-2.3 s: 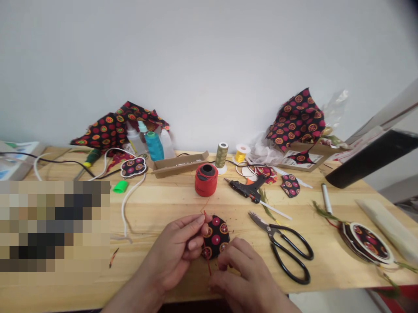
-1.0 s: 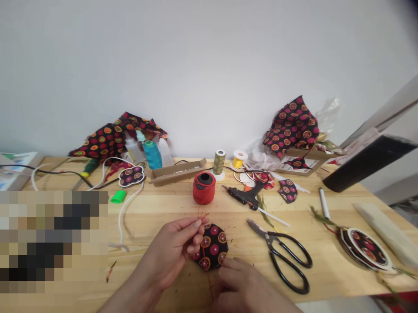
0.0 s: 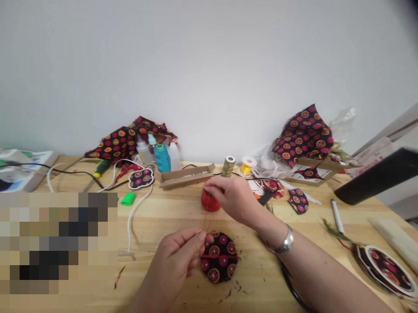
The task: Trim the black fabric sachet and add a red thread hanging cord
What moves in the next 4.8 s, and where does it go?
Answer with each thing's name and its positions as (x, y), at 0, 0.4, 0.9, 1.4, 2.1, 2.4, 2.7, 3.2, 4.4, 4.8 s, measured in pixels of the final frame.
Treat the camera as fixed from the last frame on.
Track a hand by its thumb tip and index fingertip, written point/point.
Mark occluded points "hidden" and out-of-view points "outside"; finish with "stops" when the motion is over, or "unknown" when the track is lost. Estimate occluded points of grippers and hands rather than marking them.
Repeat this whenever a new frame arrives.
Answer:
black-handled scissors: (291, 278) (291, 278) (291, 278) (291, 278) (291, 278) (291, 278) (285, 256) (296, 261) (248, 289) (248, 288)
red thread cord: (212, 256) (210, 265) (193, 279) (209, 284) (214, 291) (210, 291) (206, 287) (204, 285) (205, 292) (204, 292)
thin red thread strand: (206, 213) (217, 179) (233, 227) (236, 220) (238, 216) (234, 212) (248, 241) stops
left hand: (209, 231)/(213, 245) (204, 241)/(209, 251) (196, 251)/(201, 263) (214, 267)/(214, 297) (221, 260)/(222, 284) (220, 259)/(222, 270) (216, 253)/(219, 259) (214, 247)/(216, 249) (217, 261)/(226, 274) (218, 261)/(227, 272)
right hand: (210, 188)/(204, 190) (236, 129)/(231, 132) (256, 223)/(244, 226) (209, 308)/(199, 257) (224, 256)/(225, 267) (235, 239)/(231, 239) (289, 261)/(279, 243) (301, 269)/(296, 251) outside/(244, 312) outside

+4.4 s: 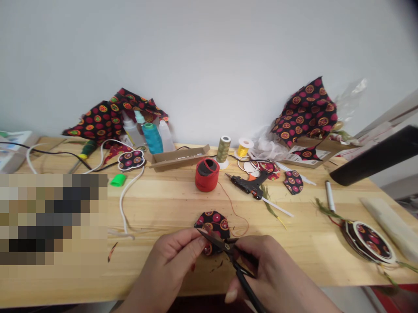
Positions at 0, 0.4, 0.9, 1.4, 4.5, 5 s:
black-handled scissors: (236, 260) (236, 259) (238, 261) (250, 267) (286, 238) (286, 238)
red thread cord: (194, 263) (193, 264) (193, 264) (202, 236) (205, 233) (205, 234)
left hand: (207, 236)/(216, 247) (208, 236)/(217, 246) (207, 233)/(212, 247) (206, 235)/(212, 245) (203, 231)/(208, 235) (203, 230)/(209, 233)
right hand: (233, 288)/(232, 280) (237, 283)/(234, 287) (233, 288)/(241, 291) (245, 299)/(248, 295) unknown

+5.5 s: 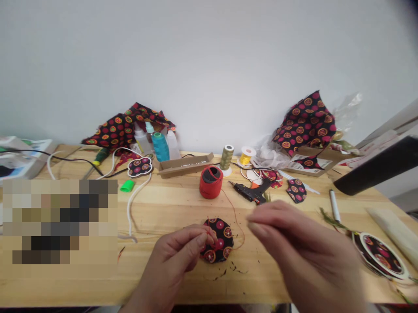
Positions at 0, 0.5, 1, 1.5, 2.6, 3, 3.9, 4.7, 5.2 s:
red thread cord: (209, 239) (208, 233) (206, 224) (204, 219) (211, 220) (212, 220) (213, 223) (214, 225) (233, 216)
thin red thread strand: (236, 219) (225, 196) (223, 196) (216, 209) (223, 195) (223, 195) (223, 196) (225, 198) (228, 206)
left hand: (209, 235)/(215, 240) (209, 238)/(219, 242) (201, 228)/(208, 226) (205, 214)/(211, 208) (213, 221)/(215, 238) (214, 223)/(216, 244) (216, 227)/(223, 230) (218, 229)/(223, 243) (219, 230)/(225, 230)
right hand: (253, 233)/(246, 226) (206, 223)/(210, 230) (212, 217)/(217, 225) (207, 220)/(205, 224) (215, 219)/(214, 222) (214, 220)/(208, 218) (217, 217)/(217, 227) (216, 221)/(218, 229) (250, 198)/(248, 202)

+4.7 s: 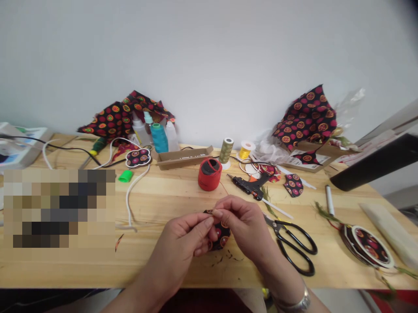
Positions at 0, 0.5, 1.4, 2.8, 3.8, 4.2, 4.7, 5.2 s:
black-handled scissors: (285, 237) (285, 237) (285, 237) (285, 237) (285, 237) (282, 235) (291, 231) (252, 250)
red thread cord: (212, 214) (231, 206) (246, 211) (207, 240) (195, 258) (192, 261) (195, 262) (189, 273)
thin red thread strand: (223, 189) (226, 196) (217, 199) (214, 196) (212, 199) stops
left hand: (216, 218)/(221, 231) (217, 219)/(222, 219) (218, 231)/(224, 246) (212, 218)/(216, 223) (209, 216)/(213, 223) (206, 214)/(211, 220) (211, 216)/(216, 219) (210, 222)/(218, 223)
right hand: (214, 210)/(216, 218) (248, 189)/(247, 193) (265, 188)/(264, 192) outside outside (289, 238)/(283, 225) (298, 237)/(292, 224) (246, 280)/(250, 262)

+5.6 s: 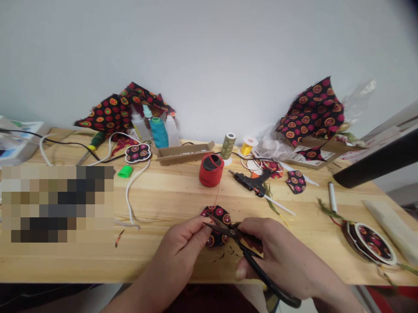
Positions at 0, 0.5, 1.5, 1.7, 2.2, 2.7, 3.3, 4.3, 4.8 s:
black-handled scissors: (247, 250) (243, 245) (245, 268) (246, 276) (275, 234) (282, 232) stops
red thread cord: (208, 224) (208, 224) (186, 259) (212, 228) (187, 257) (185, 257) (180, 258) (179, 262) (177, 268)
thin red thread strand: (216, 199) (216, 198) (215, 196) (215, 196) (215, 196) (215, 196) (212, 197) (237, 112) (226, 147)
left hand: (216, 225)/(228, 225) (216, 227)/(229, 226) (207, 213)/(215, 217) (216, 227)/(223, 244) (198, 208)/(203, 214) (196, 208)/(201, 214) (190, 208)/(196, 212) (197, 212)/(202, 219) (196, 215)/(202, 226)
right hand: (232, 274)/(237, 253) (231, 261)/(241, 257) (252, 283)/(257, 288) (251, 299)/(258, 298) (280, 245)/(278, 245) (254, 229)/(249, 229) (211, 232)/(209, 237) (267, 63)/(264, 76) unknown

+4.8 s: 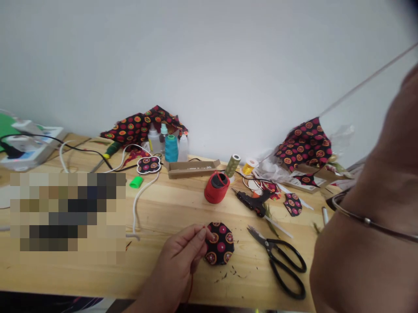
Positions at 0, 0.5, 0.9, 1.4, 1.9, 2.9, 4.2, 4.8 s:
red thread cord: (192, 280) (191, 279) (196, 278) (195, 277) (214, 271) (241, 255) (204, 267) (211, 283)
thin red thread strand: (240, 171) (230, 208) (224, 279) (228, 269) (242, 213) (249, 206) (236, 205) (237, 210)
left hand: (210, 229)/(214, 241) (207, 227)/(211, 237) (210, 229)/(212, 235) (209, 228)/(213, 235) (228, 228)/(234, 225) (244, 217)/(246, 219) (225, 226)/(224, 244) (223, 237)/(222, 261)

